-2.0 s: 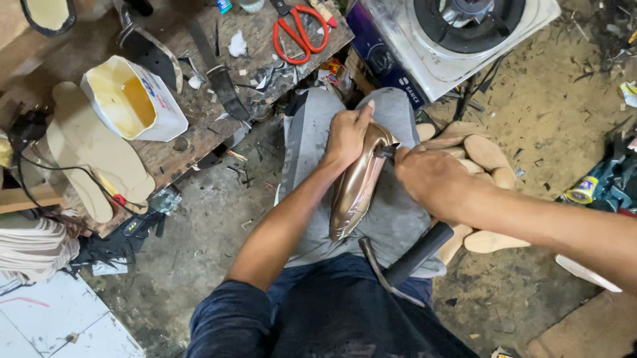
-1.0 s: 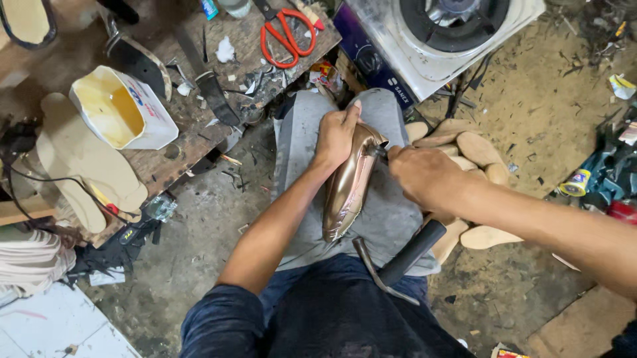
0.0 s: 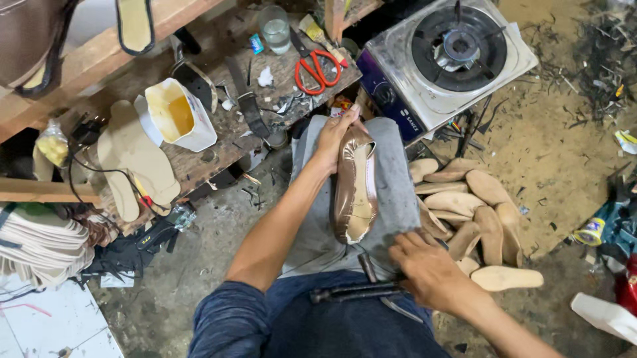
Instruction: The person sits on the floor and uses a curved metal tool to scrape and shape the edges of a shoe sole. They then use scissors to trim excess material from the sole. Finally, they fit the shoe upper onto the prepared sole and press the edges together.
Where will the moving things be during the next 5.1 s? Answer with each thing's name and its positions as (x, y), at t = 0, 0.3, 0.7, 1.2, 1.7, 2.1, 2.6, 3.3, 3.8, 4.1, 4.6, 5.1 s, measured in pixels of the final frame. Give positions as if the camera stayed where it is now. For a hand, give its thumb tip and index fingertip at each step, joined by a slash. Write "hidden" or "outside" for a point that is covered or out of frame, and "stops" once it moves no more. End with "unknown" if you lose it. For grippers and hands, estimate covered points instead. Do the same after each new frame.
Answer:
bronze shoe on a last: (355, 186) (359, 187) (362, 188) (359, 190) (360, 189) (359, 188) (358, 190) (365, 205) (364, 154) stops
curved metal hammer with black handle: (396, 286) (424, 308) (582, 274) (385, 188) (407, 228) (385, 199) (407, 211) (439, 230) (460, 149) (424, 154) (418, 160) (440, 149)
left hand: (354, 111)/(363, 133) (366, 112)/(373, 132) (369, 115)/(376, 140) (369, 116)/(376, 140) (367, 113)/(375, 136) (368, 111)/(377, 134) (368, 112)/(373, 135) (385, 213)/(366, 157) (364, 179)/(393, 127) stops
right hand: (401, 289)/(391, 260) (459, 302)/(424, 284) (499, 259)/(501, 226) (389, 207)/(398, 188) (395, 215)/(401, 198) (395, 212)/(398, 194) (394, 205)/(406, 195) (418, 237)/(424, 232) (440, 171)/(446, 155) (418, 176)/(432, 158) (411, 182)/(416, 163) (423, 171)/(432, 157)

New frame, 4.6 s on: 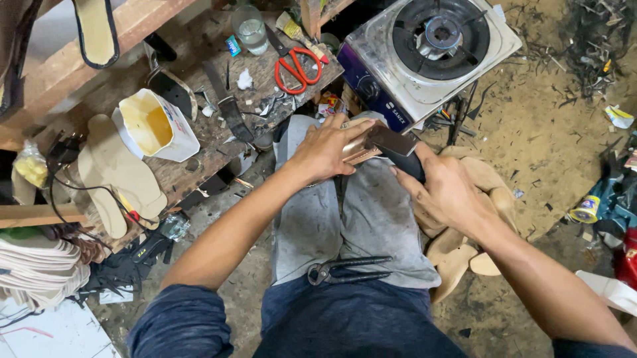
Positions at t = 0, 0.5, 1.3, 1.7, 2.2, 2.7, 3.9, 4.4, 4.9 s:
bronze shoe on a last: (344, 151) (346, 150) (334, 170) (333, 164) (314, 113) (326, 176) (327, 155) (317, 161) (312, 164)
curved metal hammer with black handle: (400, 152) (421, 140) (467, 226) (389, 178) (397, 280) (383, 276) stops
black metal pincers: (345, 271) (345, 271) (345, 271) (345, 271) (345, 271) (345, 271) (379, 222) (356, 218) (341, 202)
left hand: (349, 176)/(372, 121) (352, 176)/(374, 121) (354, 179)/(371, 126) (353, 171)/(361, 124) (336, 127)/(287, 61) (343, 186)/(317, 137) (318, 129)/(322, 122) (281, 116)/(316, 143) (277, 123)/(307, 151)
right hand: (397, 174)/(401, 155) (409, 163)/(417, 148) (406, 194)/(415, 179) (387, 194)/(396, 180) (412, 229)/(418, 231) (348, 237)/(351, 232) (369, 236)/(379, 234) (354, 234)/(336, 226) (329, 204)/(336, 208)

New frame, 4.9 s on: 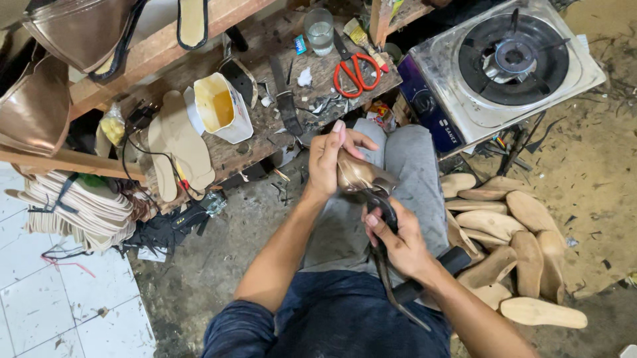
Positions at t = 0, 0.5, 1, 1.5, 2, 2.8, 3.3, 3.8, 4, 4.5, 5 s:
bronze shoe on a last: (358, 169) (349, 178) (351, 178) (351, 185) (350, 189) (348, 193) (348, 196) (348, 197) (348, 196) (344, 183) (391, 156)
curved metal hammer with black handle: (410, 288) (410, 288) (410, 288) (410, 288) (410, 288) (410, 288) (410, 288) (410, 288) (410, 288) (410, 288) (413, 269)
black metal pincers: (380, 211) (374, 203) (364, 199) (360, 202) (358, 206) (346, 216) (348, 219) (344, 223) (344, 230) (354, 277) (339, 236)
left hand: (333, 124)/(356, 155) (319, 136)/(340, 160) (321, 134)/(343, 155) (346, 187)/(359, 167) (342, 193)/(357, 173) (339, 202)/(353, 179) (336, 208)/(353, 183) (331, 212)/(350, 185) (334, 213)/(350, 186) (305, 170)/(314, 147) (366, 169)/(344, 132)
right hand: (368, 211)/(374, 216) (364, 220)/(365, 210) (367, 210)/(380, 197) (371, 221)/(376, 209) (361, 228)/(371, 218) (360, 233)/(364, 225) (365, 240)/(364, 229) (347, 238)/(357, 233) (342, 237)/(353, 231) (378, 283)/(372, 259) (442, 281)/(430, 257)

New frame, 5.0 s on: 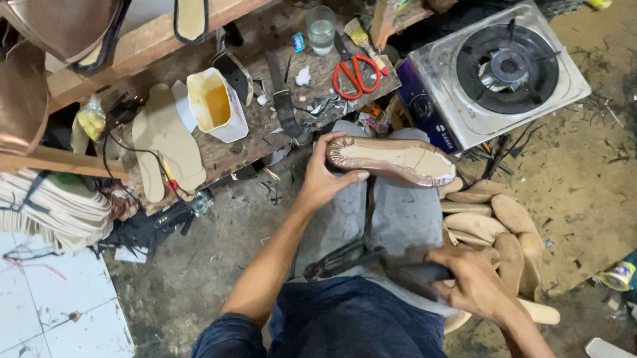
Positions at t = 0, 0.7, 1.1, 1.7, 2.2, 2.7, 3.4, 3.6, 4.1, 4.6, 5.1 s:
bronze shoe on a last: (390, 161) (393, 163) (396, 161) (397, 160) (397, 160) (397, 160) (380, 153) (375, 159) (369, 167) stops
curved metal hammer with black handle: (413, 275) (410, 201) (412, 211) (388, 183) (402, 223) (402, 189) (484, 225) (492, 210) (446, 195) (473, 182) (430, 197)
left hand: (365, 173)/(343, 135) (366, 178)/(344, 146) (366, 176)/(344, 145) (368, 175)/(345, 143) (364, 176)/(345, 143) (367, 176)/(346, 143) (397, 154)/(362, 109) (400, 175)/(397, 119) (396, 179)/(391, 137) stops
right hand: (437, 286)/(426, 262) (382, 214)/(385, 198) (388, 221)/(391, 195) (380, 196)/(384, 195) (370, 211)/(380, 196) (384, 196)/(388, 187) (445, 220)/(439, 216) (450, 206)/(448, 208) (422, 200)/(433, 194) (436, 194)/(435, 204) (422, 219)/(432, 202)

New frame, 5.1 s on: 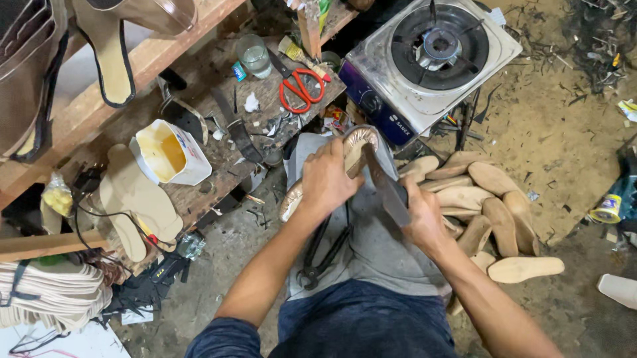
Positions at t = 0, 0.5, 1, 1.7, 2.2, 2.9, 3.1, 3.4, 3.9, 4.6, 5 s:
bronze shoe on a last: (332, 171) (334, 174) (333, 176) (337, 172) (347, 177) (343, 161) (342, 163) (341, 162) (342, 187) (328, 186) (323, 177)
curved metal hammer with black handle: (390, 189) (442, 172) (388, 168) (434, 202) (428, 211) (410, 176) (419, 176) (435, 173) (435, 189) (408, 170) (418, 186)
left hand: (361, 175)/(341, 140) (364, 176)/(345, 143) (366, 180)/(345, 144) (367, 177)/(346, 142) (367, 188)/(371, 135) (361, 178)/(384, 129) (359, 179)/(380, 130) (361, 180)/(380, 129) (366, 188)/(375, 140) (352, 179)/(358, 145) (350, 163)/(356, 144)
right hand: (395, 210)/(399, 191) (416, 177)/(414, 184) (385, 187)/(395, 179) (408, 197)/(409, 187) (410, 223)/(414, 217) (405, 192)/(417, 182) (408, 191)/(417, 184) (418, 186)/(423, 189) (417, 196)/(424, 193) (395, 185)/(402, 182) (395, 190)/(399, 182)

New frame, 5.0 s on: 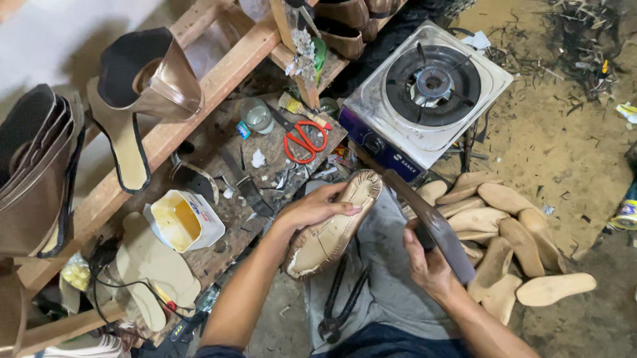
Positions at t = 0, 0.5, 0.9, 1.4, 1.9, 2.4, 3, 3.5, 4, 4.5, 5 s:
bronze shoe on a last: (333, 225) (331, 220) (350, 199) (350, 238) (349, 249) (290, 210) (285, 200) (293, 209) (265, 209) (270, 238) (276, 244)
curved metal hammer with black handle: (430, 228) (417, 309) (433, 321) stops
black metal pincers: (339, 304) (339, 304) (339, 304) (339, 304) (342, 305) (345, 306) (339, 288) (327, 295) (307, 276) (271, 151) (261, 161)
left hand: (358, 209)/(361, 186) (347, 203)/(345, 177) (368, 229)/(331, 161) (367, 248)/(322, 186) (324, 231)/(351, 216) (269, 189)/(270, 178) (287, 187)/(280, 176) (303, 204)/(287, 181) (248, 194)/(243, 187) (274, 235)/(260, 219) (271, 243)/(264, 217)
right hand: (407, 233)/(410, 224) (430, 312)/(426, 293) (429, 238)/(432, 222) (348, 284)/(354, 198) (351, 300)/(354, 275) (355, 273)/(350, 240) (345, 288)/(343, 276) (337, 272)/(325, 272) (313, 261)/(312, 262) (288, 158)/(282, 145) (322, 196)/(316, 184)

